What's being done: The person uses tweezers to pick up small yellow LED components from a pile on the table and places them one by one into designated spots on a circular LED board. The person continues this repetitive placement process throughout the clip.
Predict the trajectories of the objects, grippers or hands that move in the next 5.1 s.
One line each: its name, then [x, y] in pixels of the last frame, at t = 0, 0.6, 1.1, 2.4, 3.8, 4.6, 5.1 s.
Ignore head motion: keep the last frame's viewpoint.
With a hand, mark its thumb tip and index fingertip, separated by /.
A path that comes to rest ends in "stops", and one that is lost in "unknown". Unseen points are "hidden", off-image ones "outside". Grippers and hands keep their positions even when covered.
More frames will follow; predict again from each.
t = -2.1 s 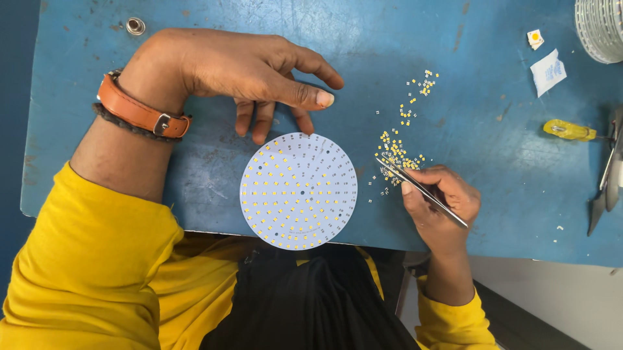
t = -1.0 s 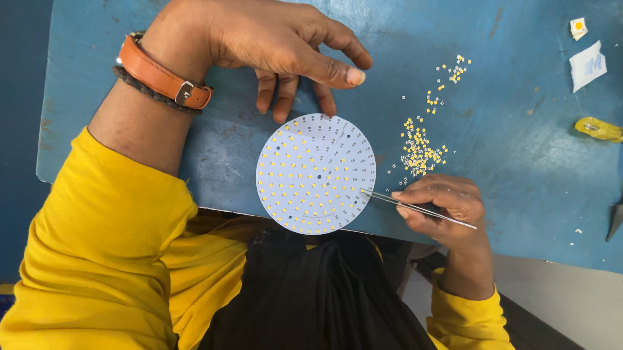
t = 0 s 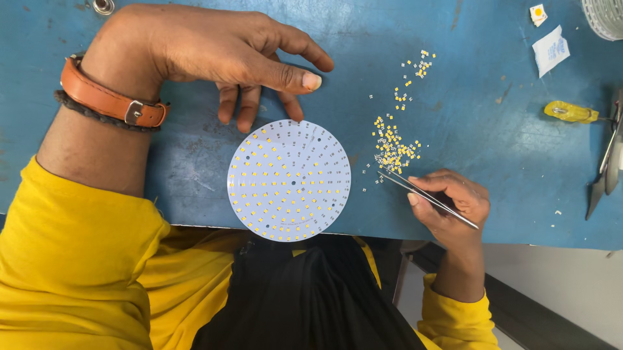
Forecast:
metal tweezers: [428, 199] [425, 199] [420, 199] [405, 203] [408, 215] [401, 220] [426, 213]
small yellow LED chip: hidden hidden hidden hidden [357, 182] [346, 199] [344, 200]
right hand: [408, 192]/[415, 179] [404, 194]/[413, 179] [399, 198]/[409, 179] [387, 208]/[388, 190] [388, 207]/[397, 196] [380, 221]/[382, 203] [405, 202]/[412, 189]

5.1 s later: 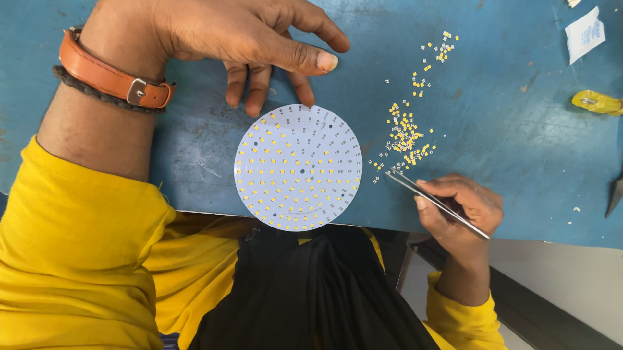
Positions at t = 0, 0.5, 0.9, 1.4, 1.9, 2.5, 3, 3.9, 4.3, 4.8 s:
metal tweezers: [438, 205] [418, 211] [423, 205] [425, 206] [407, 221] [427, 202] stops
small yellow LED chip: hidden [373, 172] [373, 172] [375, 172] [351, 196] stops
right hand: [416, 193]/[425, 180] [397, 206]/[404, 189] [402, 196]/[411, 182] [404, 196]/[412, 184] [383, 222]/[388, 203] [407, 194]/[414, 180] [399, 203]/[408, 187] stops

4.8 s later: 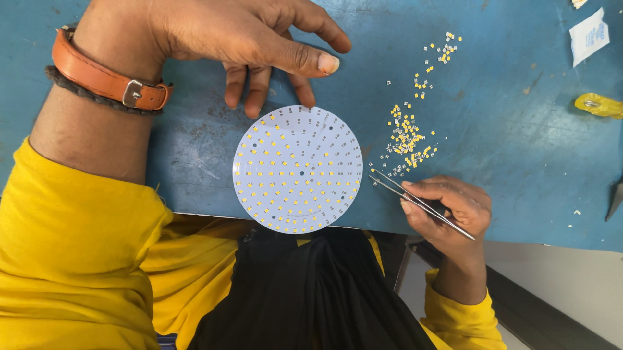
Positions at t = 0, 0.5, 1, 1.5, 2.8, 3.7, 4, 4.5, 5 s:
metal tweezers: [423, 205] [400, 219] [435, 206] [473, 176] [422, 203] [416, 204] [400, 227] [385, 223] [414, 212]
small yellow LED chip: [372, 170] [342, 194] stops
right hand: [401, 200]/[410, 183] [380, 217]/[383, 202] [414, 197]/[420, 183] [458, 163]/[465, 156] [402, 196]/[413, 182] [397, 198]/[406, 182] [380, 219]/[387, 208] [364, 222]/[370, 203] [395, 204]/[404, 191]

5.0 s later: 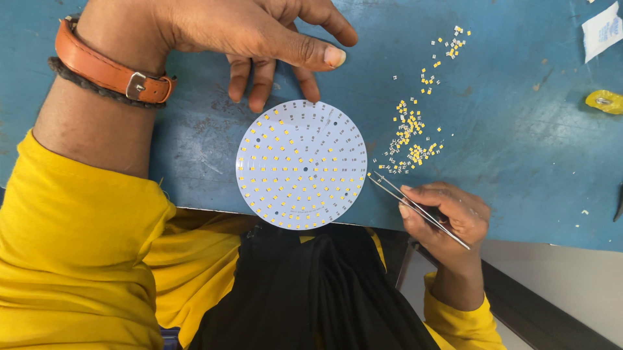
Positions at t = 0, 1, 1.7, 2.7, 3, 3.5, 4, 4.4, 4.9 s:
metal tweezers: [421, 211] [418, 208] [424, 213] [420, 212] [423, 205] [427, 209] [379, 249] [382, 248] [430, 213]
small yellow LED chip: [369, 174] [370, 170] [374, 175] hidden hidden [379, 171] [344, 203] [345, 204] [340, 208]
right hand: [401, 203]/[411, 190] [398, 204]/[408, 187] [405, 204]/[410, 192] [400, 205]/[409, 191] [406, 198]/[416, 183] [407, 199]/[416, 190] [364, 235]/[373, 230] [366, 237]/[377, 229] [415, 199]/[425, 193]

